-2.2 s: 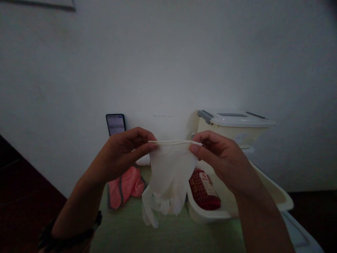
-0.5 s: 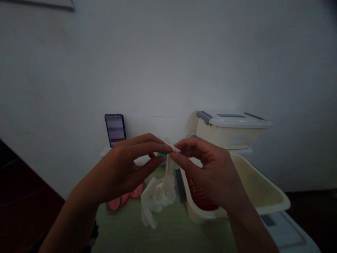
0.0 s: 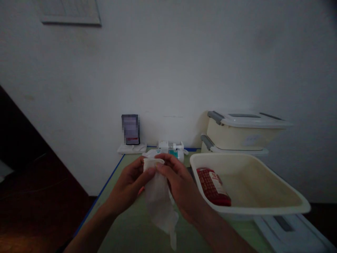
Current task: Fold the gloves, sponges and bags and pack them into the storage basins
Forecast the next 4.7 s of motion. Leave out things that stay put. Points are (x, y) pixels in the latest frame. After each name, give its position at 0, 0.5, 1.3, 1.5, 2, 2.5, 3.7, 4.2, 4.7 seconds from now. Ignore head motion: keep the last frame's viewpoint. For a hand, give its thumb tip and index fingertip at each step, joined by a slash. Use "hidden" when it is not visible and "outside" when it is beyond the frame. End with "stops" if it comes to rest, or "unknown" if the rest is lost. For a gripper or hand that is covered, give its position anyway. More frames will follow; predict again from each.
white latex glove: (160, 199) (160, 201) (158, 212) (159, 211) (159, 212) (164, 217) (164, 204) (163, 211) (164, 209)
left hand: (158, 170)/(156, 168) (156, 157)/(158, 155) (160, 163)/(161, 165) (159, 162)/(161, 165) (162, 165)/(162, 164) (164, 166)/(163, 164) (161, 160)/(156, 150) (160, 162)/(157, 158) (158, 161)/(158, 157)
right hand: (157, 162)/(156, 158) (160, 189)/(157, 185) (158, 215)/(159, 195) (158, 214)/(154, 207) (159, 221)/(154, 217) (164, 218)/(168, 204) outside/(151, 240) (172, 222)/(169, 206) (180, 223)/(170, 216)

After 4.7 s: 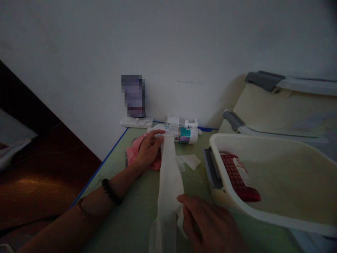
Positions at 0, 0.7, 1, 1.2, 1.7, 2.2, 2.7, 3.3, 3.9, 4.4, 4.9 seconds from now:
white latex glove: (170, 193) (173, 190) (173, 188) (174, 190) (173, 191) (173, 193) (173, 189) (170, 183) (170, 182) (170, 195) (172, 190)
left hand: (165, 138)/(166, 134) (171, 142)/(167, 134) (170, 142)/(166, 134) (169, 141)/(166, 134) (169, 142)/(167, 135) (168, 142)/(168, 135) (170, 142)/(167, 134) (166, 137)/(162, 134) (170, 142)/(163, 132) (168, 133)/(167, 131) (177, 130)/(174, 128)
right hand: (189, 212)/(177, 203) (190, 206)/(177, 196) (161, 242)/(159, 221) (161, 247)/(159, 218) (164, 232)/(166, 236) outside (165, 233)/(162, 230) (163, 229)/(161, 199) (165, 227)/(162, 198) (173, 196)/(183, 165) (175, 182)/(173, 176)

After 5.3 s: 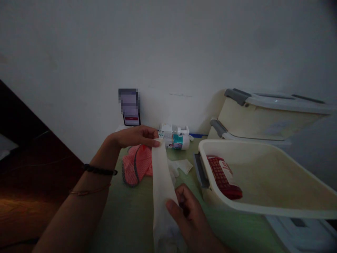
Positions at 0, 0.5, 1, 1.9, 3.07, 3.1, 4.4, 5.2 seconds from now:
white latex glove: (163, 195) (162, 192) (162, 190) (162, 189) (168, 196) (168, 196) (166, 192) (169, 181)
left hand: (161, 147)/(154, 146) (156, 137)/(148, 137) (156, 127)/(149, 130) (159, 124)/(151, 124) (169, 142)/(169, 142) (169, 142)/(169, 143) (170, 140)/(170, 141) (175, 123)/(172, 118)
right hand: (168, 200)/(175, 208) (167, 208)/(173, 194) (174, 197)/(172, 207) (169, 203)/(176, 211) (165, 240)/(159, 234) (165, 244)/(161, 234) (162, 228)/(156, 231) (169, 195)/(165, 185)

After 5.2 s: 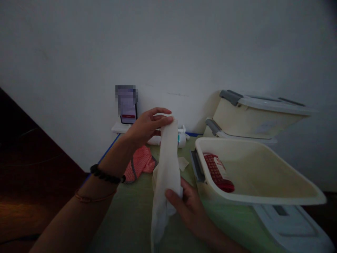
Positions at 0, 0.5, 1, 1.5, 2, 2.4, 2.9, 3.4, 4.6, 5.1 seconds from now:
white latex glove: (167, 176) (172, 180) (170, 184) (164, 190) (164, 192) (165, 192) (164, 185) (162, 182) (163, 190) (163, 188)
left hand: (173, 120)/(170, 116) (173, 148)/(175, 142) (165, 148)/(173, 150) (164, 146)/(168, 142) (161, 143)/(168, 142) (157, 140)/(165, 138) (162, 145)/(169, 146) (159, 144)/(163, 151) (161, 144)/(162, 149) (161, 144)/(163, 146)
right hand: (166, 189)/(162, 181) (174, 188)/(166, 174) (172, 194)/(165, 178) (165, 203)/(159, 186) (167, 209)/(166, 179) (174, 197)/(173, 173) (156, 230)/(148, 213) (153, 234)/(151, 203) outside (160, 228)/(156, 222)

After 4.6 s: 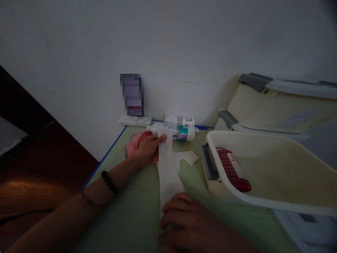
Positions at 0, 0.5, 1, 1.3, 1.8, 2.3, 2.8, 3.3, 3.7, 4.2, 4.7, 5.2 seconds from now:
white latex glove: (170, 184) (170, 183) (167, 175) (166, 178) (170, 183) (168, 185) (168, 187) (168, 187) (169, 184) (170, 183) (175, 185) (182, 170)
left hand: (168, 137)/(168, 142) (168, 136)/(170, 139) (165, 127)/(166, 127) (173, 137)/(172, 134) (170, 175)/(168, 175) (166, 186)/(170, 172) (170, 165)/(167, 163) (170, 164)/(165, 165) (170, 163)/(169, 157) (172, 161)/(169, 161) (181, 165)/(175, 162) (180, 154)/(178, 143)
right hand: outside/(165, 247) (166, 223)/(163, 216) (163, 223)/(156, 217) (173, 197)/(165, 184) (191, 172)/(177, 166) (175, 188)/(175, 190) (176, 202)/(174, 201) (178, 205)/(173, 205) (177, 201)/(172, 201) (179, 197)/(172, 196) (173, 191)/(173, 169) (176, 187)/(174, 176)

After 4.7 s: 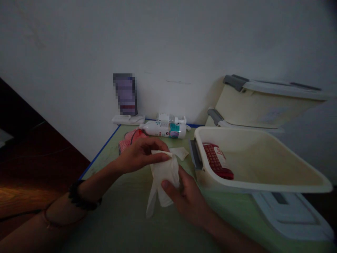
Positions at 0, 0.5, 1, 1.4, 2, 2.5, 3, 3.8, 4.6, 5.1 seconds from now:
white latex glove: (165, 176) (171, 162) (171, 164) (169, 160) (165, 157) (167, 159) (164, 156) (160, 144) (187, 121) (194, 125)
left hand: (169, 157)/(164, 156) (169, 148)/(169, 139) (165, 159)/(173, 143) (166, 149)/(167, 141) (164, 141)/(158, 138) (164, 139)/(158, 139) (160, 134)/(153, 134) (160, 119)/(154, 121) (198, 90)/(185, 96) (199, 99)/(190, 101)
right hand: (163, 182)/(164, 163) (165, 178)/(165, 169) (170, 176)/(167, 166) (169, 181)/(164, 162) (167, 186)/(177, 157) (167, 183)/(166, 180) (166, 184)/(165, 179) (176, 178)/(182, 141) (212, 112)/(203, 93) (216, 107)/(207, 87)

